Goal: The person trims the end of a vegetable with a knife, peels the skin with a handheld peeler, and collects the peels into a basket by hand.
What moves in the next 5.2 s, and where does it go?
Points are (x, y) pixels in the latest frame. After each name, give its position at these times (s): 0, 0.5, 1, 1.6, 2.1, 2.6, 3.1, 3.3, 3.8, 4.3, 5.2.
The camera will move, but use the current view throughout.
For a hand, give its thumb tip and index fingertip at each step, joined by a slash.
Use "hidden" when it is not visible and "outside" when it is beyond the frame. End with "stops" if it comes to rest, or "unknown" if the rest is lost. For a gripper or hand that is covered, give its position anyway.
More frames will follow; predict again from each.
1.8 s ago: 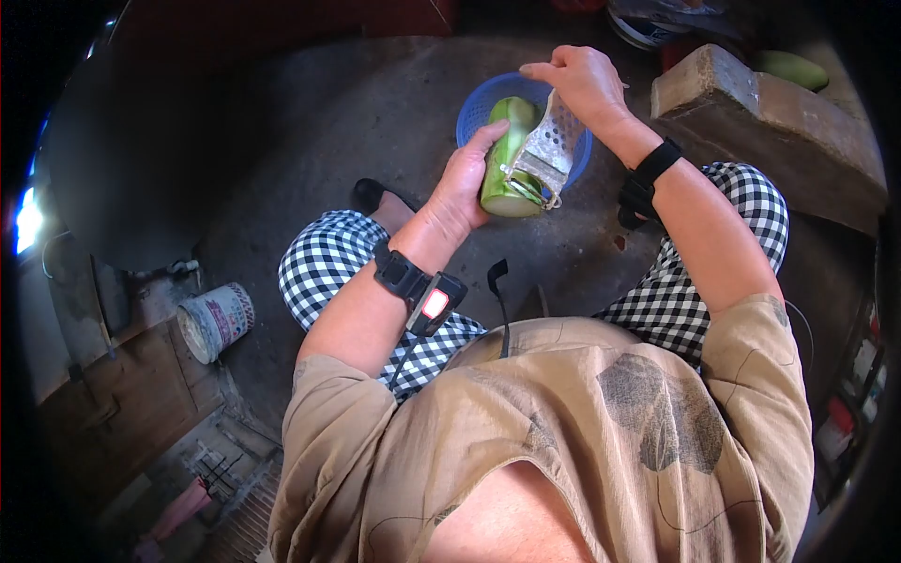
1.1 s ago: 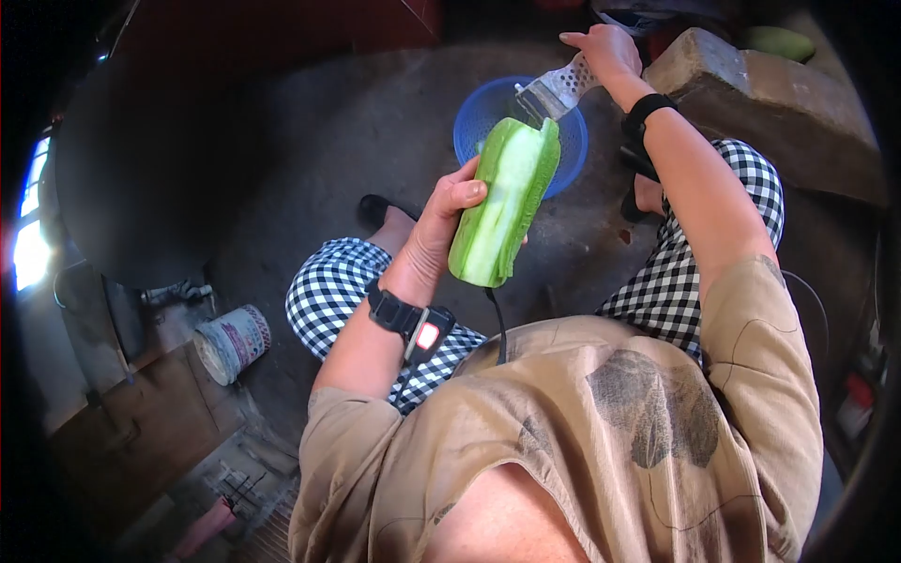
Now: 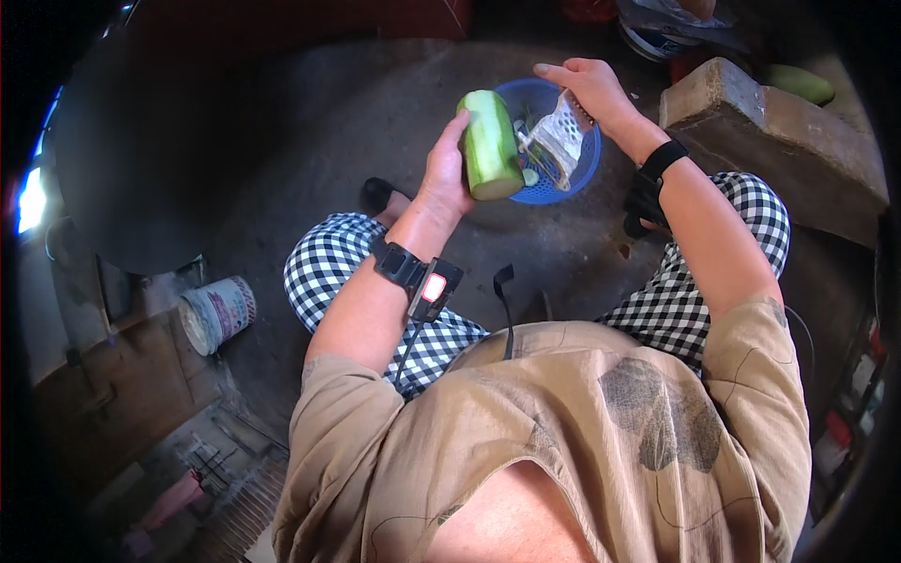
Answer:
green gourd piece: (489, 145) (510, 159) (514, 167) (513, 169) (527, 174) (509, 169) (505, 149) (509, 152) (528, 178) (499, 153) (525, 164)
metal peeler-grater: (558, 139) (552, 153) (551, 156) (550, 160) (560, 149) (583, 97) (551, 144) (551, 148) (585, 107) (590, 89) (563, 135)
green peel strip: hidden hidden hidden hidden hidden (563, 214) (566, 261) stops
left hand: (468, 112)/(496, 115) (490, 122)/(520, 129) (497, 127)/(530, 135) (495, 129)/(527, 136) (514, 134)/(545, 150) (483, 115)/(543, 143) (489, 112)/(521, 117) (497, 115)/(529, 123) (510, 137)/(554, 168) (482, 115)/(516, 127) (510, 126)/(542, 143)
right hand: (542, 71)/(558, 93) (537, 76)/(558, 87) (539, 72)/(559, 83) (535, 77)/(565, 92) (545, 71)/(570, 82) (605, 44)/(622, 57) (545, 60)/(568, 76) (544, 66)/(569, 84) (590, 46)/(603, 64) (615, 35)/(630, 56) (559, 55)/(580, 70)

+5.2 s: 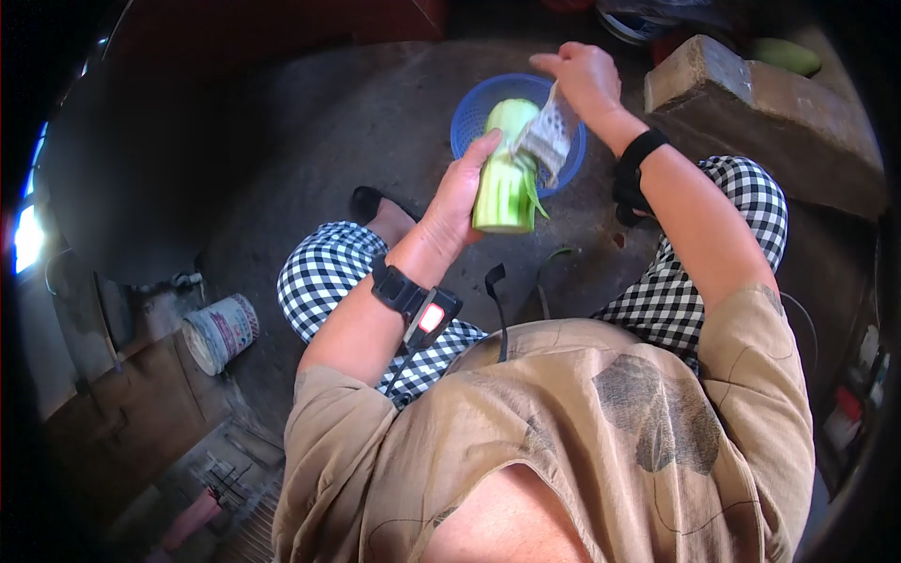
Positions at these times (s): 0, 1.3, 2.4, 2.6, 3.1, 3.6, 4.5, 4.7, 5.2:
green gourd piece: (508, 166) (486, 154) (506, 173) (507, 174) (500, 167) (462, 156) (458, 177) (459, 176) (470, 177)
metal peeler-grater: (546, 135) (529, 151) (558, 104) (555, 110) (572, 94) (588, 173) (595, 299) (595, 299) (593, 276)
green peel strip: (552, 256) (552, 256) (552, 256) (552, 256) (552, 256) (552, 256) (552, 256) (552, 258) (555, 222)
left hand: (490, 129)/(525, 144) (470, 117)/(511, 123) (483, 133)/(536, 163) (484, 135)/(535, 165) (478, 135)/(521, 162) (461, 128)/(458, 132) (451, 146)/(467, 163) (451, 147)/(468, 162) (462, 148)/(476, 163)
right hand: (537, 56)/(560, 69) (513, 65)/(544, 83) (550, 39)/(569, 58) (548, 51)/(568, 68) (598, 46)/(613, 60) (590, 117)/(609, 129) (572, 260)/(570, 258) (570, 267)/(567, 262) (581, 234)/(576, 224)

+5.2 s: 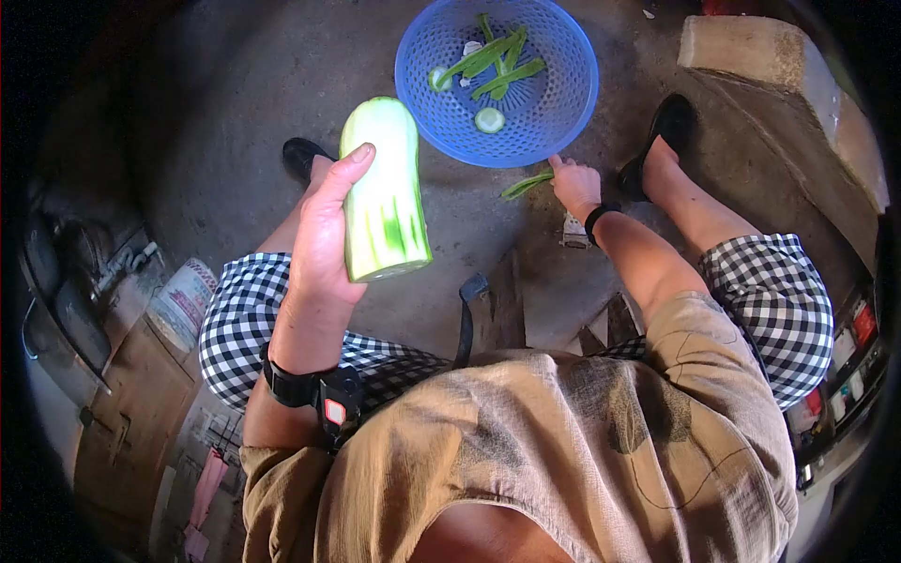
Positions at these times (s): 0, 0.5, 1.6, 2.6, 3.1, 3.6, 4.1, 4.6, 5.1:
green gourd piece: (383, 190) (386, 191) (394, 195) (392, 199) (396, 198) (395, 200) (390, 203) (385, 205) (348, 201)
metal peeler-grater: (574, 229) (570, 228) (561, 240) (559, 246) (552, 244) (542, 246) (540, 247) (546, 256) (504, 220)
green peel strip: (528, 184) (527, 184) (521, 182) (514, 184) (510, 183) (497, 180) (485, 185) (485, 193) (440, 152)
green peel strip: (524, 189) (524, 189) (533, 171) (511, 176) (508, 176) (553, 191) (551, 191) (550, 192) (473, 279)
left hand: (358, 147)/(394, 149) (363, 149)/(397, 152) (369, 153)/(405, 154) (367, 159)/(398, 156) (373, 158)/(398, 156) (374, 161)/(397, 159) (366, 166)/(387, 157) (360, 168)/(392, 164) (307, 164)/(356, 146)
right hand: (562, 174)/(555, 159) (561, 175)/(556, 160) (553, 183)/(554, 179) (535, 191)/(535, 187) (530, 190)/(527, 182) (515, 192)/(513, 186) (509, 194)/(511, 193) (512, 199)/(514, 198) (467, 152)/(476, 139)

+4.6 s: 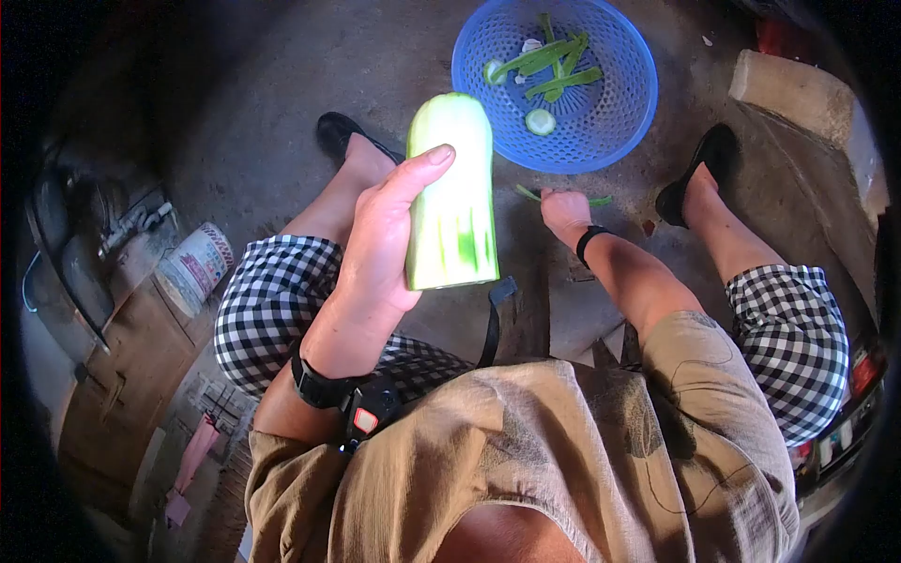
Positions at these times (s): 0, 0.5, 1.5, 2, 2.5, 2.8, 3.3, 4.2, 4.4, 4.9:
green gourd piece: (452, 193) (424, 182) (416, 182) (429, 188) (424, 195) (427, 191) (436, 188) (444, 183) (448, 185) (452, 183)
metal peeler-grater: (577, 263) (549, 224) (571, 264) (577, 266) (582, 269) (578, 273) (576, 267) (599, 280) (607, 280) (592, 279)
green peel strip: (529, 193) (521, 127) hidden hidden hidden hidden hidden hidden hidden hidden
green peel strip: (597, 201) (546, 283) (586, 224) (591, 217) (591, 217) (591, 216) (591, 215) (577, 217) stops
left hand: (434, 150)/(461, 151) (393, 134)/(438, 125) (390, 133)/(424, 141) (406, 143)/(437, 145) (400, 148)/(434, 150) (402, 144)/(435, 146) (415, 141)/(446, 144) (422, 134)/(454, 139) (433, 141)/(465, 147) (431, 135)/(460, 141)
right hand: (550, 203)/(552, 201) (521, 149)/(531, 139) (539, 207)/(540, 205) (547, 206)/(549, 206) (555, 212)/(555, 209) (552, 213)/(553, 210) (551, 219)/(548, 214) (601, 220)/(603, 206) (599, 225)/(599, 214) (593, 222)/(595, 219)

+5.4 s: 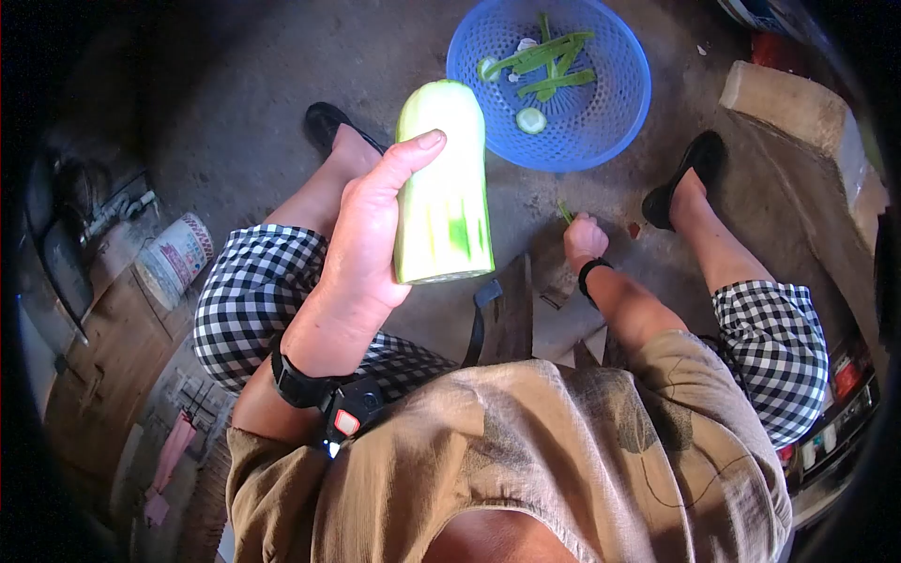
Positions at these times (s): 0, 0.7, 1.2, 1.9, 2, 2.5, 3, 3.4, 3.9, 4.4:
green gourd piece: (442, 183) (441, 186) (441, 190) (417, 152) (415, 148) (422, 373) (429, 374) (461, 407) (463, 387) (395, 341)
metal peeler-grater: (560, 284) (552, 280) (547, 277) (546, 239) (555, 232) (686, 320) (577, 108) (626, 132) (602, 150) (670, 264)
green peel strip: (566, 214) (552, 211) (552, 217) (551, 274) stops
left hand: (431, 136)/(460, 143) (432, 143)/(461, 154) (432, 145)/(459, 156) (378, 98)/(416, 84) (373, 90)/(414, 77) (255, 386)/(530, 315) (389, 447)/(505, 287) (456, 471)/(536, 343) (471, 439)/(521, 319) (220, 309)/(448, 256)
right hand: (578, 223)/(580, 224) (559, 221)/(563, 212) (557, 221)/(560, 213) (536, 157)/(537, 158) (544, 139)/(546, 136) (868, 168)/(856, 184) outside unknown

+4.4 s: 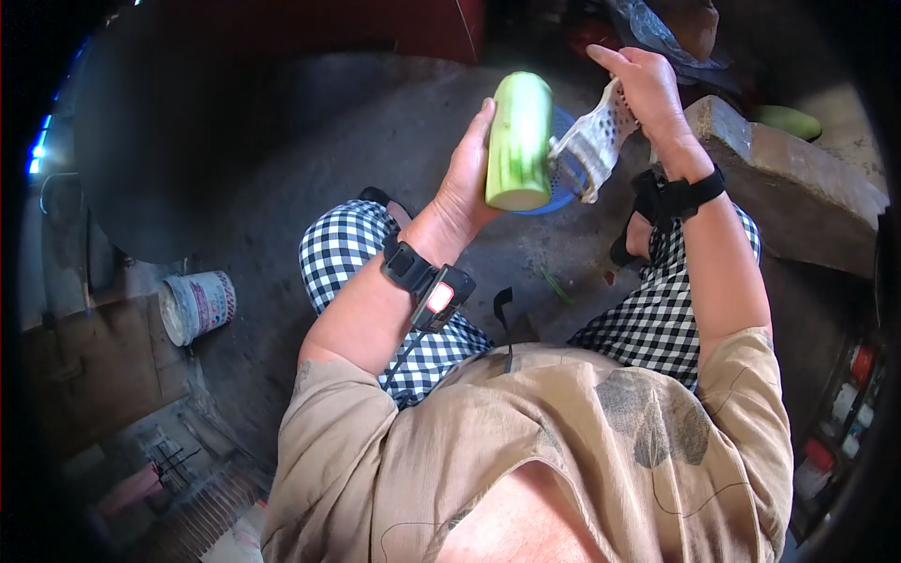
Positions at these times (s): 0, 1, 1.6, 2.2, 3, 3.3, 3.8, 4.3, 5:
green gourd piece: (520, 142) (530, 150) (534, 156) (542, 159) (520, 137) (525, 142) (538, 152) (509, 123) (526, 143)
metal peeler-grater: (595, 141) (575, 148) (568, 150) (592, 84) (561, 133) (561, 137) (579, 91) (596, 69) (558, 139)
left hand: (488, 102)/(537, 109) (522, 108)/(555, 124) (528, 114)/(563, 131) (527, 127)/(568, 152) (517, 106)/(542, 110) (522, 107)/(549, 114) (530, 123)/(566, 148) (479, 87)/(533, 103) (521, 105)/(549, 114)
right hand: (595, 49)/(608, 73) (570, 48)/(587, 67) (565, 53)/(579, 66) (618, 28)/(632, 40) (566, 44)/(578, 68) (566, 50)/(577, 70) (587, 23)/(594, 41) (628, 27)/(637, 42) (562, 52)/(571, 70)

